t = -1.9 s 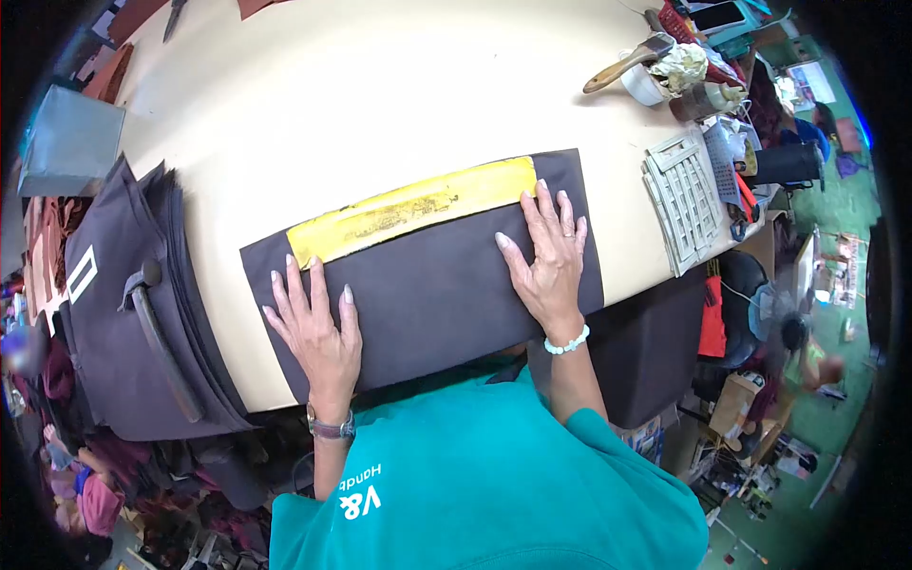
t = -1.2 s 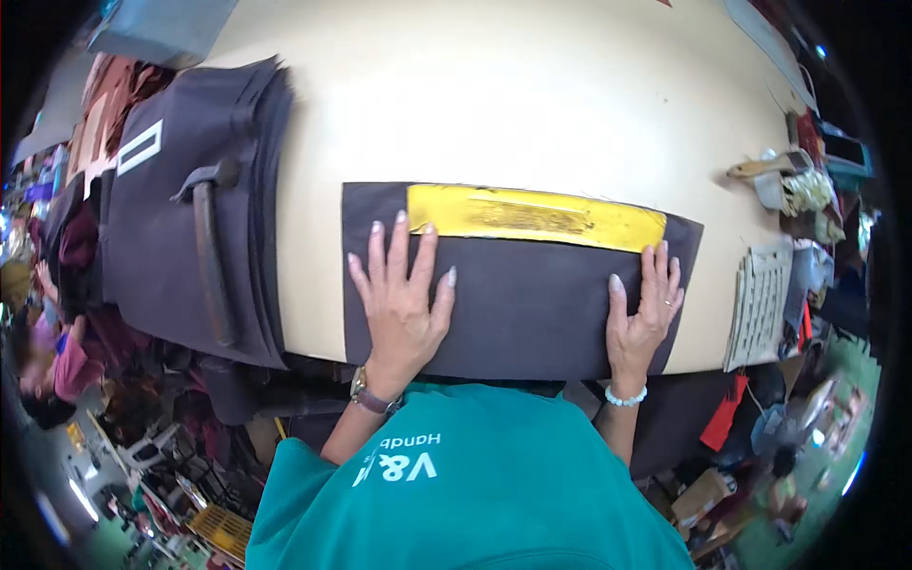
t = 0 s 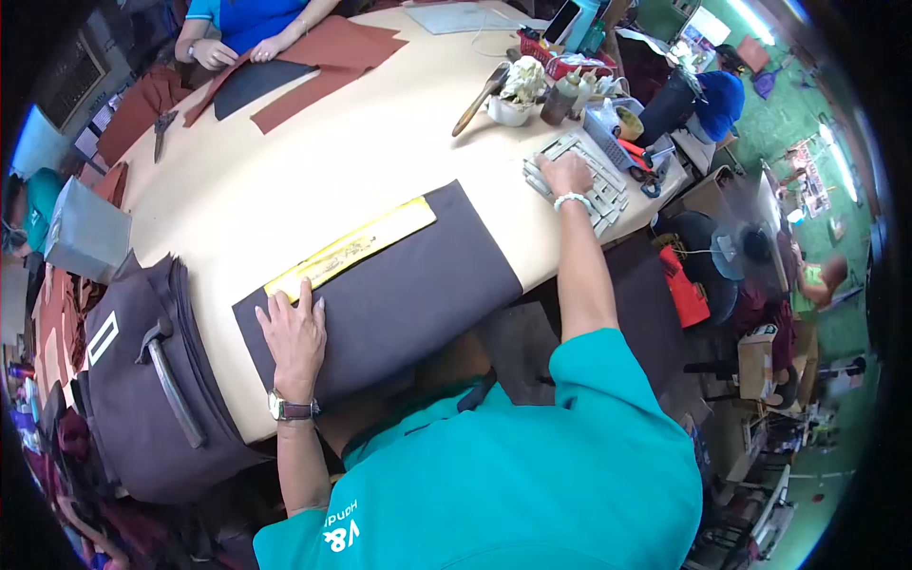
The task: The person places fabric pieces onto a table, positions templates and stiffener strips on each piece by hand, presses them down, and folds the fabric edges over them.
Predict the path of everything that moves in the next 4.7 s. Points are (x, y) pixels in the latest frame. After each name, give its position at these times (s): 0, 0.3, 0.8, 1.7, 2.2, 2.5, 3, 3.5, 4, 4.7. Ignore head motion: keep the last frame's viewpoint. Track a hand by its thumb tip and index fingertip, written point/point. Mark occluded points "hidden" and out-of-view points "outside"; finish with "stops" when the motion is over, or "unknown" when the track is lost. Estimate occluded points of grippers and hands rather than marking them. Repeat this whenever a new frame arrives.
white slotted stiffener strip: hidden hidden (531, 130) (386, 239) (364, 285) (356, 282) stops
left hand: (319, 305)/(302, 281) (316, 304)/(301, 280) (314, 301)/(302, 280) (304, 295)/(302, 284) (299, 296)/(295, 277) (305, 303)/(293, 278) (305, 301)/(292, 280) (304, 302)/(291, 280) (304, 303)/(293, 280) (318, 325)/(321, 302)
right hand: (545, 159)/(562, 168) (543, 153)/(551, 157) (532, 153)/(530, 152) (432, 238)/(436, 235) (396, 252)/(396, 228) (394, 248)/(399, 221) (394, 247)/(400, 221) (400, 244)/(410, 216) (411, 250)/(421, 222) (354, 291)/(355, 265)

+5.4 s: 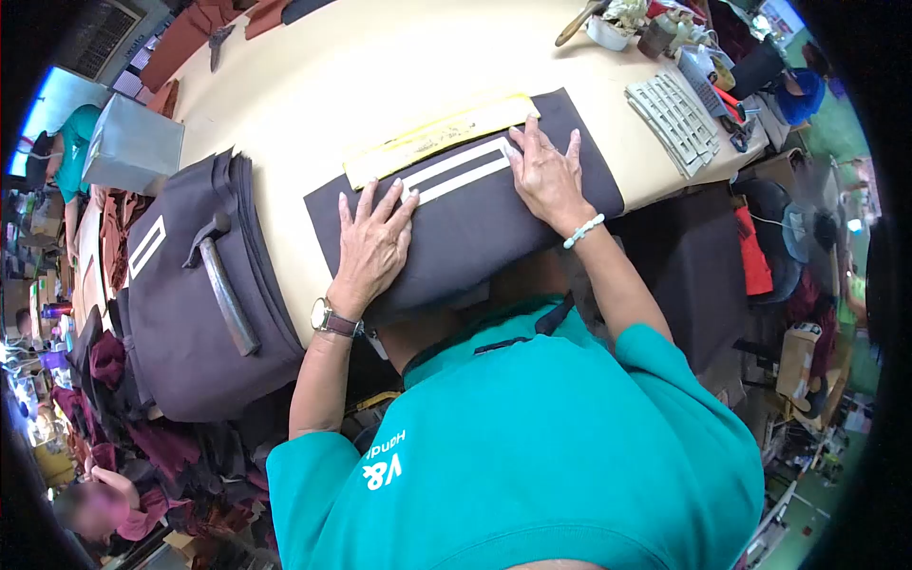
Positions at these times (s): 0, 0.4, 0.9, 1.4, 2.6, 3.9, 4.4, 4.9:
yellow template strip: (440, 137) (440, 137) (442, 134) (590, 100) (604, 101) stops
dark fabric panel: (463, 221) (463, 221) (463, 221) (463, 221) (165, 341) (221, 307) (197, 315) (194, 297)
white slotted stiffener strip: (455, 172) (455, 172) (455, 172) (455, 172) (95, 301) (160, 237) (152, 243) (150, 240)
claw hammer: (221, 282) (221, 282) (221, 282) (221, 282) hidden (230, 245) (248, 278) (196, 289)
left hand: (403, 223)/(414, 194) (410, 226)/(416, 199) (377, 246)/(351, 223) (361, 249)/(326, 231) (80, 391)/(62, 379) (166, 229)/(162, 217) (168, 220)/(151, 226) (170, 217)/(150, 226)
right hand: (510, 148)/(528, 113) (494, 191)/(487, 151) (470, 140)/(464, 110) (581, 106)/(581, 95) (178, 197)/(155, 167) (221, 231)/(214, 225) (240, 299)/(234, 289) (199, 319)/(187, 319)

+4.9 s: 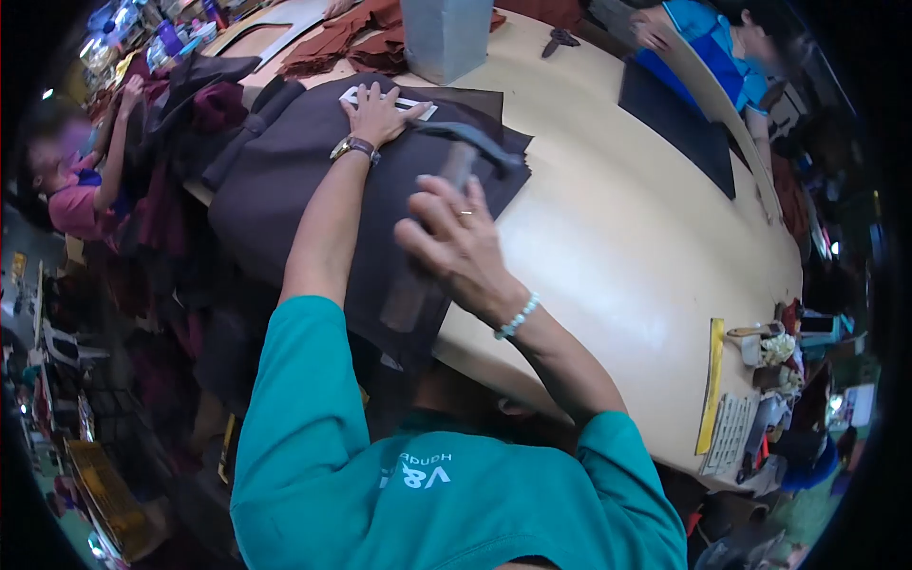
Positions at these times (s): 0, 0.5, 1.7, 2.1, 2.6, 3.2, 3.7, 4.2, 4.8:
yellow template strip: (712, 388) (712, 388) (712, 388) (712, 388) (712, 388) (712, 388) (712, 388) (712, 388) (731, 368)
dark fabric panel: hidden hidden (630, 520) (630, 522) (652, 540) (683, 368) (591, 363) (600, 372) (595, 370)
left hand: (425, 110)/(394, 87) (394, 118)/(403, 100) (590, 394)/(600, 365) (590, 394)/(600, 364) (586, 397)/(598, 364) (638, 398)/(641, 370) (523, 385)/(512, 338) (610, 431)/(627, 389) (607, 432)/(624, 389)
right hand: (413, 246)/(406, 233) (504, 320)/(497, 280) (696, 489)/(691, 488) (683, 496)/(680, 495) (693, 550)/(695, 547) (661, 331)/(669, 301) (610, 400)/(642, 371) (684, 399)/(696, 387) (733, 364)/(746, 355)

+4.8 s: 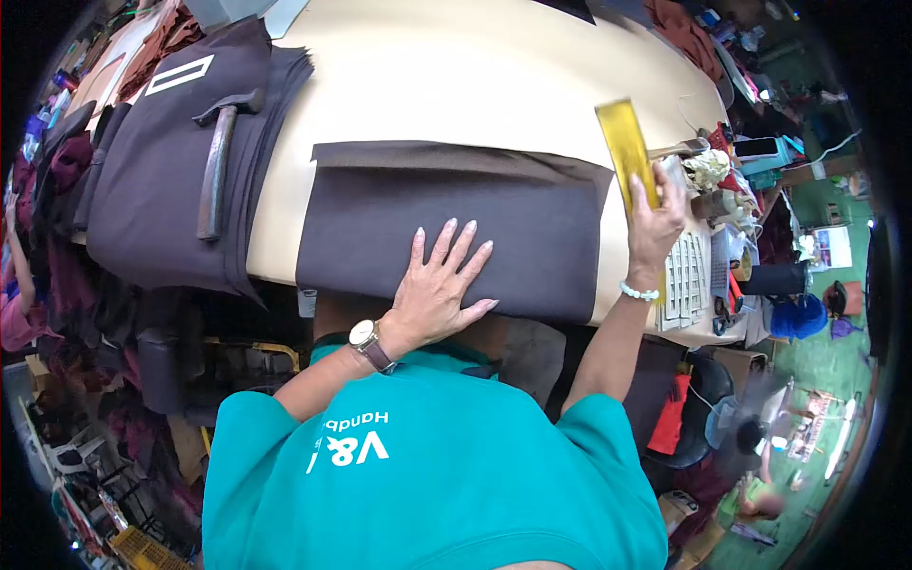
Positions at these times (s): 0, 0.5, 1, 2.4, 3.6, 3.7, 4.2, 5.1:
yellow template strip: (636, 185) (466, 245) (479, 188) (479, 149) (475, 143) (476, 143) stops
left hand: (489, 303)/(488, 245) (490, 308)/(481, 253) (490, 304)/(487, 244) (397, 167)/(389, 139) stops
right hand: (634, 178)/(651, 165) (444, 222)/(435, 193) (523, 214)/(536, 192) (545, 208)/(563, 184) unknown

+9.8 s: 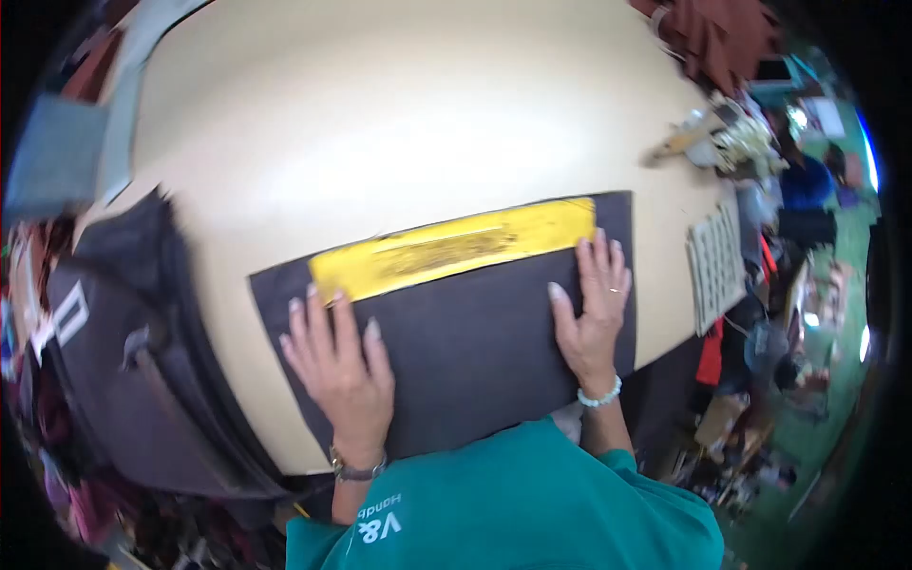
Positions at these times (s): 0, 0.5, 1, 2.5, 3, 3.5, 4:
yellow template strip: (456, 247) (460, 252) (458, 233) (468, 221) stops
white slotted stiffener strip: hidden hidden hidden hidden (705, 271) (703, 284) (752, 261)
left hand: (369, 330)/(339, 292) (364, 330)/(339, 290) (371, 320)/(349, 282) (374, 288)/(361, 258) (378, 289)/(365, 268) (374, 283)/(361, 258) (372, 290)/(360, 280)
right hand: (555, 289)/(583, 240) (553, 289)/(581, 239) (569, 269)/(589, 246) (699, 219)/(697, 214) (710, 232)/(707, 234) (692, 257)/(694, 255) (765, 276)/(755, 253)

